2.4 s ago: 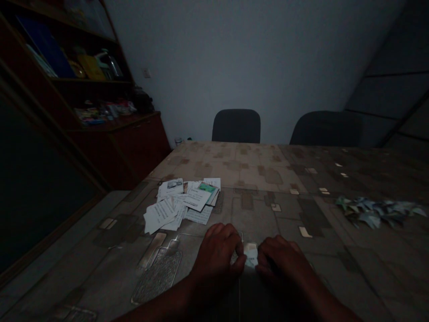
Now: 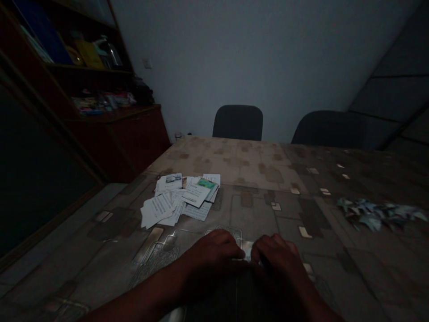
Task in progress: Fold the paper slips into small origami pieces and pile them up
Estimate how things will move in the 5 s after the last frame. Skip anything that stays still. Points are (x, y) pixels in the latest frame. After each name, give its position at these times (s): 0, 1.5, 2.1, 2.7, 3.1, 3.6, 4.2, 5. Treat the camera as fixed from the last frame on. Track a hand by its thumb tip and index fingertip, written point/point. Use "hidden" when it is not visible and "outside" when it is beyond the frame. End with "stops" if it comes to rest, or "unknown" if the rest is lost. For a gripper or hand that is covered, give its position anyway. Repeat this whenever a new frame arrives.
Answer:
small folded white paper slip: (248, 252) (248, 254) (251, 253) (252, 255) (252, 256) (251, 257) (247, 261) (246, 263)
left hand: (245, 268)/(244, 261) (242, 267)/(245, 266) (240, 266)/(239, 273) (239, 268)/(241, 272) (240, 264)/(246, 262) (245, 269)/(243, 261) (241, 267)/(240, 269) (239, 274)/(233, 279)
right hand: (257, 263)/(254, 266) (256, 263)/(253, 264) (270, 264)/(259, 271) (265, 289)/(257, 278) (260, 275)/(262, 280) (268, 250)/(256, 250) (256, 260)/(247, 259) (252, 267)/(252, 272)

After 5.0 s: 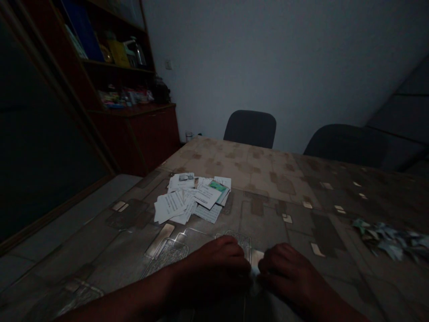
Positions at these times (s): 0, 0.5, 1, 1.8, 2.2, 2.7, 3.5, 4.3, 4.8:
small folded white paper slip: (255, 273) (255, 279) (254, 281) (254, 281) (255, 280) (255, 281) (257, 276) (256, 280) (259, 279)
left hand: (247, 283)/(240, 287) (234, 299)/(250, 300) (237, 299)/(248, 298) (245, 306)/(255, 300) (249, 303)/(252, 281) (244, 305)/(255, 302) (251, 306)/(250, 273) (241, 304)/(257, 294) (244, 314)/(258, 300)
right hand: (262, 278)/(260, 283) (264, 278)/(263, 286) (263, 276)/(262, 280) (263, 276)/(260, 279) (267, 267)/(260, 261) (263, 271)/(262, 278) (262, 280)/(256, 273) (261, 272)/(266, 287) (265, 283)/(268, 292)

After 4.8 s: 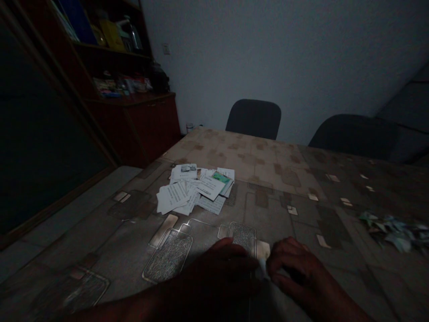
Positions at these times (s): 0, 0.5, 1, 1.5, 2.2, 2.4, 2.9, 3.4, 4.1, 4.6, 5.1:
left hand: (249, 302)/(263, 289) (246, 288)/(259, 285) (247, 295)/(258, 288) (244, 287)/(256, 286) (245, 288)/(252, 288) (246, 294)/(254, 293) (244, 294)/(256, 292) (248, 292)/(262, 285) (248, 295)/(263, 289) (252, 291)/(259, 278) (252, 285)/(254, 274)
right hand: (269, 272)/(272, 281) (272, 282)/(265, 274) (265, 274)/(269, 282) (264, 270)/(268, 282) (262, 271)/(266, 283) (264, 272)/(265, 280) (263, 268)/(264, 276) (264, 264)/(266, 270) (264, 257)/(267, 264) (264, 259)/(262, 258) (264, 266)/(264, 267)

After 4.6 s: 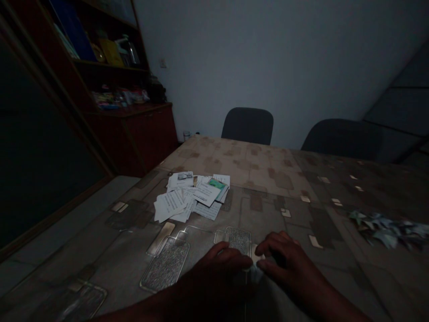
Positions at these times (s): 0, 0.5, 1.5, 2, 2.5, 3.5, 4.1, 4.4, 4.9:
small folded white paper slip: (255, 273) (254, 272) (258, 272) (265, 275) (261, 262) (257, 254) stops
left hand: (249, 295)/(256, 282) (249, 290)/(250, 278) (248, 295)/(255, 274) (269, 296)/(260, 290) (266, 271)/(248, 278) (257, 256)/(257, 279) (263, 257)/(261, 278) (261, 256)/(257, 277) (262, 257)/(261, 276)
right hand: (260, 262)/(259, 261) (261, 269)/(260, 271) (263, 261)/(265, 265) (273, 269)/(274, 261) (264, 263)/(275, 271) (265, 255)/(261, 248) (265, 256)/(266, 264) (263, 259)/(266, 266) (261, 259)/(264, 265)

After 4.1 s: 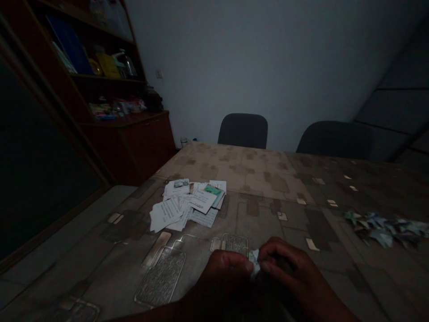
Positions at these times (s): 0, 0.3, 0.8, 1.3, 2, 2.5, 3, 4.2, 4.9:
small folded white paper slip: (254, 262) (254, 263) (254, 262) (253, 260) (254, 260) (258, 255) (257, 262) (252, 253) (254, 256)
left hand: (258, 263)/(258, 285) (257, 263)/(255, 285) (258, 263)/(259, 283) (261, 268)/(251, 271) (265, 269)/(258, 276) (262, 266)/(258, 271) (262, 261)/(254, 265) (253, 246)/(245, 257) (258, 252)/(246, 256)
right hand: (261, 262)/(263, 270) (260, 265)/(263, 272) (258, 265)/(262, 271) (260, 264)/(261, 266) (257, 259)/(262, 266) (258, 253)/(263, 262) (255, 259)/(262, 264) (258, 259)/(256, 265) (252, 264)/(264, 269)

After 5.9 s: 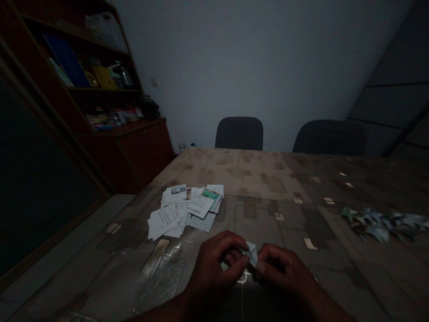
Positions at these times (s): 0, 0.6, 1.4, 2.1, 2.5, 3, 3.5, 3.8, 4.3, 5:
small folded white paper slip: (251, 254) (252, 256) (254, 265) (250, 259) (249, 257) (246, 252) (247, 252) (249, 255) stops
left hand: (247, 259)/(248, 255) (248, 263)/(248, 263) (252, 267)/(248, 268) (250, 263)/(238, 256) (253, 258)/(235, 252) (248, 250)/(231, 245) (249, 252)/(232, 248) (253, 254)/(236, 249) (258, 264)/(243, 266) (257, 261)/(241, 265)

